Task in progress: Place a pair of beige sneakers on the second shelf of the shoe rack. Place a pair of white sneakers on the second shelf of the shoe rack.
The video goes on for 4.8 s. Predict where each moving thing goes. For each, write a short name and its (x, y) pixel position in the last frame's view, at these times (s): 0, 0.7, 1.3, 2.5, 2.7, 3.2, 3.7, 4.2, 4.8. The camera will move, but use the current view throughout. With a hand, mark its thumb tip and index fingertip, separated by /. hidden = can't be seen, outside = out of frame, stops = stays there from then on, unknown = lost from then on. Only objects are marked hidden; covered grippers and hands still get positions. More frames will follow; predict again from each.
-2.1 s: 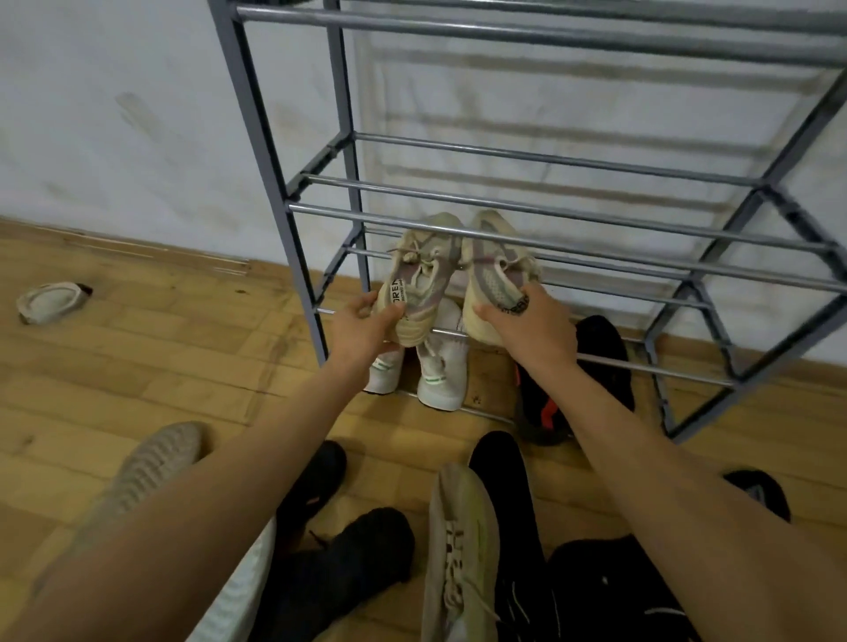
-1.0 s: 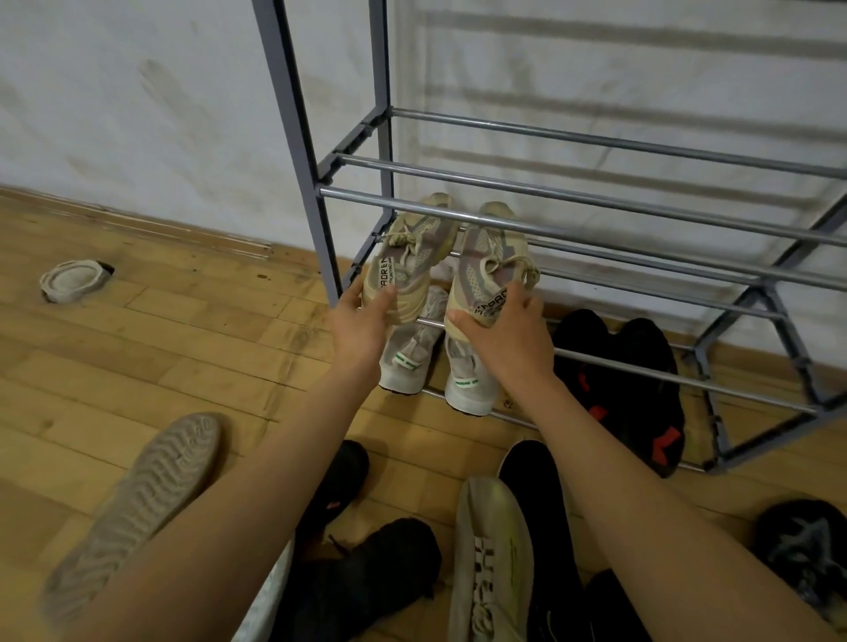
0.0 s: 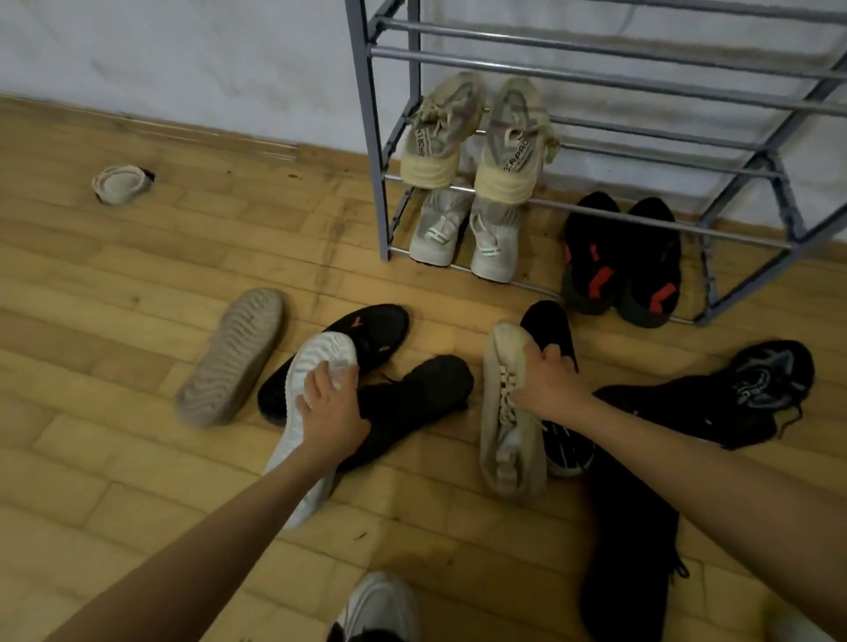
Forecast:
white sneaker with black heel lettering: (310, 424) (400, 384) (412, 389) (655, 465) (651, 465) (626, 408) (520, 373) (514, 376) (542, 339)
white sneaker with black heel lettering: hidden outside outside outside outside (744, 460) (638, 381) (595, 409) (611, 399)
left hand: (361, 418)/(351, 362) (423, 383)/(400, 334) (402, 387)/(410, 351) (690, 461)/(669, 413) (686, 459)/(666, 411) (645, 401)/(631, 371) (531, 358)/(503, 339) (520, 422)/(502, 367) (531, 404)/(524, 346)
right hand: (512, 390)/(525, 346) (520, 394)/(537, 357) (538, 380)/(555, 345) outside/(801, 574) outside/(799, 612) (786, 464)/(814, 410) (694, 413)/(702, 368) (625, 478)/(633, 458) (656, 466)/(668, 404)

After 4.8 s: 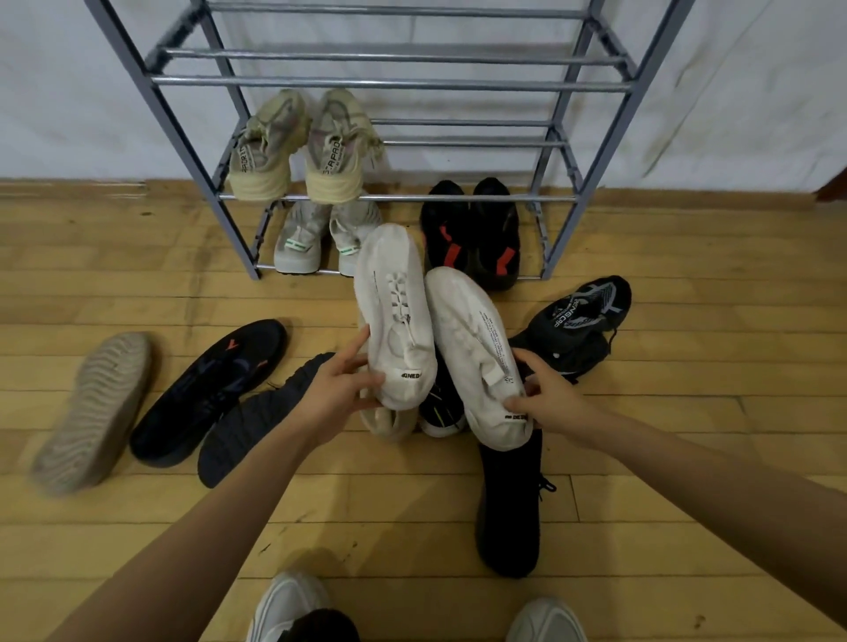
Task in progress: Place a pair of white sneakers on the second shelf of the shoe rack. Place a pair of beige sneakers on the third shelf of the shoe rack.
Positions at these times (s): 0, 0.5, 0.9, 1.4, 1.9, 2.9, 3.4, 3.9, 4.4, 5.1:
white sneaker with black heel lettering: (396, 318) (421, 208) (439, 157) (453, 152) stops
white sneaker with black heel lettering: (479, 357) (503, 234) (510, 158) (514, 163) (517, 158) stops
beige knit sneaker with lime stripe: (389, 421) (389, 421) (389, 421) (389, 421) (389, 421) (389, 421) (371, 358) (261, 332) (217, 352) (344, 318)
beige knit sneaker with lime stripe: (93, 412) (93, 412) (93, 412) (93, 412) (93, 412) (93, 412) (93, 412) (93, 412) (121, 408) (304, 319)
left hand: (385, 376)/(374, 326) (405, 260)/(399, 209) (426, 187)/(419, 152) (440, 173)/(437, 148) (436, 176)/(452, 163) (376, 383)/(367, 382) (315, 406)/(310, 367) (236, 383)/(243, 371) (131, 426)/(76, 408) (279, 367)/(241, 333)
right hand: (500, 401)/(506, 348) (527, 268)/(535, 219) (533, 166)/(540, 134) (543, 167)/(545, 144) (536, 156)/(541, 161) (411, 363)/(415, 337) (385, 379)/(394, 320) (299, 332)/(277, 298) (250, 348)/(239, 323) (377, 318)/(365, 287)

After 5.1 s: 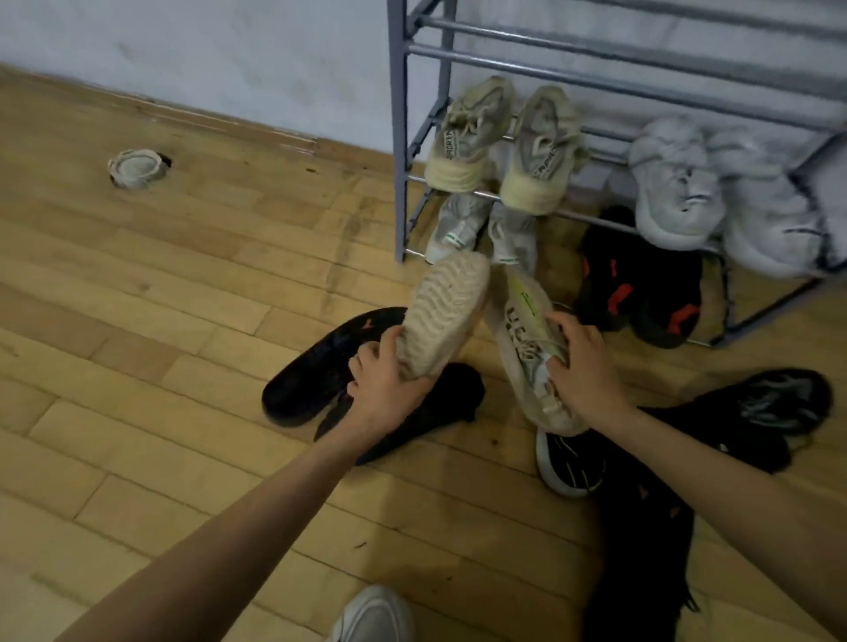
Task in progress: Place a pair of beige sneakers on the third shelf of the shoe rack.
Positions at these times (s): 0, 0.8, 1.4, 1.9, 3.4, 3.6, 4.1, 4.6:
beige knit sneaker with lime stripe: (535, 351) (639, 418) (656, 414) (756, 375) outside outside outside outside
beige knit sneaker with lime stripe: (441, 318) (534, 389) (545, 392) (607, 335) outside (489, 13) (487, 3) outside
left hand: (431, 373)/(398, 324) (557, 433)/(523, 393) (558, 450)/(529, 389) (631, 403)/(588, 329) (477, 1)/outside (460, 3)/outside outside/(462, 15) (490, 33)/outside
right hand: (545, 351)/(540, 313) (616, 440)/(677, 403) (659, 441)/(695, 412) (781, 393)/(811, 389) outside outside (544, 24)/(605, 9) (552, 62)/(600, 8)

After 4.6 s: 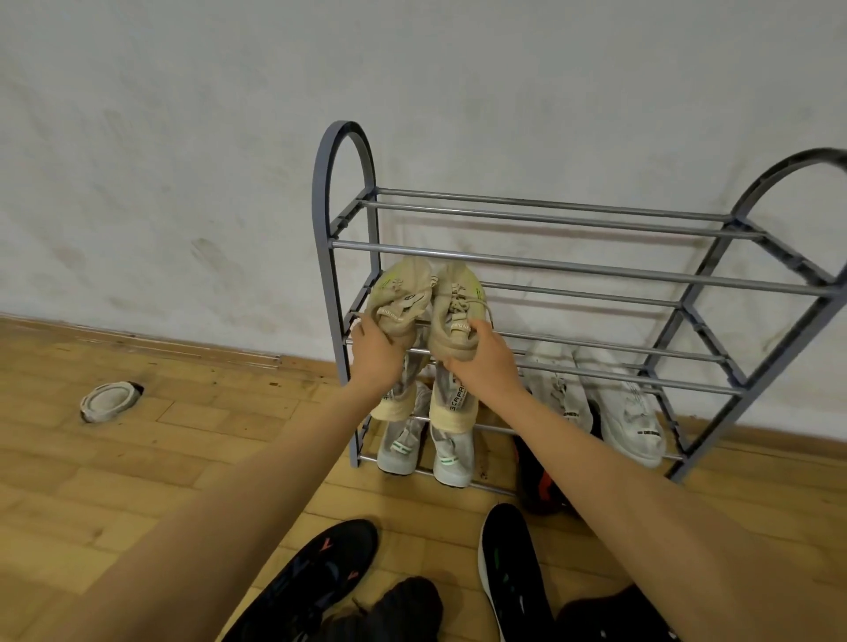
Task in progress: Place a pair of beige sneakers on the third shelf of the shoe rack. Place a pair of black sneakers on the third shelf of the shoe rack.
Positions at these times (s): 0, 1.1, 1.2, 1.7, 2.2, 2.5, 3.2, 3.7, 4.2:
black sneaker with orange toe marks: outside outside outside outside outside outside outside (441, 598) (432, 603)
black sneaker with orange toe marks: (304, 585) (304, 585) (304, 585) (304, 585) (304, 585) (304, 585) (304, 585) (304, 585) (325, 599)
dark sneaker with chunky treaded sole: (390, 614) (390, 614) (390, 614) (390, 614) (390, 614) (390, 614) outside outside outside
left hand: (399, 341)/(378, 315) outside/(562, 623) outside/(555, 627) outside outside outside/(533, 635) outside/(394, 592) (384, 605)/(375, 579) (341, 613)/(295, 587)
right hand: (441, 357)/(467, 319) outside outside outside (645, 602)/(642, 591) outside/(642, 622) outside/(570, 615) (441, 593)/(460, 538) (428, 614)/(457, 559)

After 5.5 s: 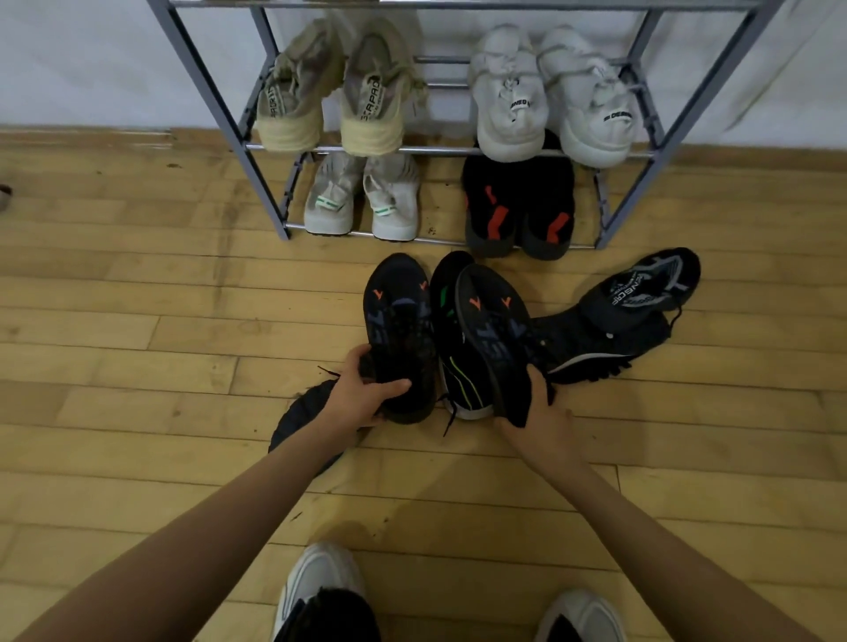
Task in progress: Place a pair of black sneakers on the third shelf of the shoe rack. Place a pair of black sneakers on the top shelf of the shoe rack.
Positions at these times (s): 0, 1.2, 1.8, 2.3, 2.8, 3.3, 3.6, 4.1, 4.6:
black sneaker with orange toe marks: (499, 344) (574, 259) outside outside outside outside outside outside outside
black sneaker with orange toe marks: (400, 338) (460, 279) outside outside outside stops
left hand: (409, 382)/(374, 348) (439, 372)/(430, 297) outside outside outside outside outside (523, 174)/(526, 127) (466, 356)/(458, 324)
right hand: (492, 413)/(536, 358) (577, 346)/(601, 290) outside outside outside outside outside (643, 148)/(651, 90) (552, 358)/(550, 316)

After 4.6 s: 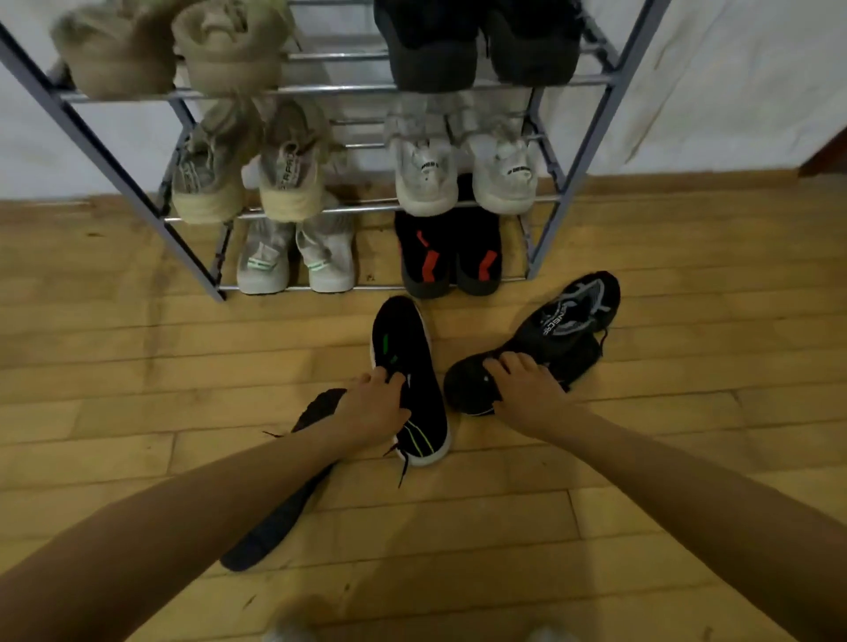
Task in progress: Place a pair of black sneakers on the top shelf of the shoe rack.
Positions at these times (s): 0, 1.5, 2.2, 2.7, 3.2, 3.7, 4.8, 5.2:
black sneaker with green marks and white sole: (510, 377) (514, 391) (488, 389) (488, 398) (522, 415) (522, 410) (531, 391) (560, 244)
black sneaker with green marks and white sole: (410, 380) (410, 380) (410, 380) (407, 374) (406, 407) (405, 407) (428, 385) (406, 238)
left hand: (410, 405)/(401, 372) (474, 426)/(457, 390) (438, 445)/(430, 451) (421, 434)/(409, 410) (398, 470)/(402, 447) (420, 462)/(372, 433) (428, 458)/(414, 412) (392, 353)/(363, 268)
right hand: (493, 395)/(487, 353) (509, 407)/(530, 375) (468, 421)/(499, 403) (490, 453)/(490, 443) (523, 457)/(537, 458) (490, 475)/(542, 434) (513, 474)/(539, 411) (542, 399)/(595, 277)

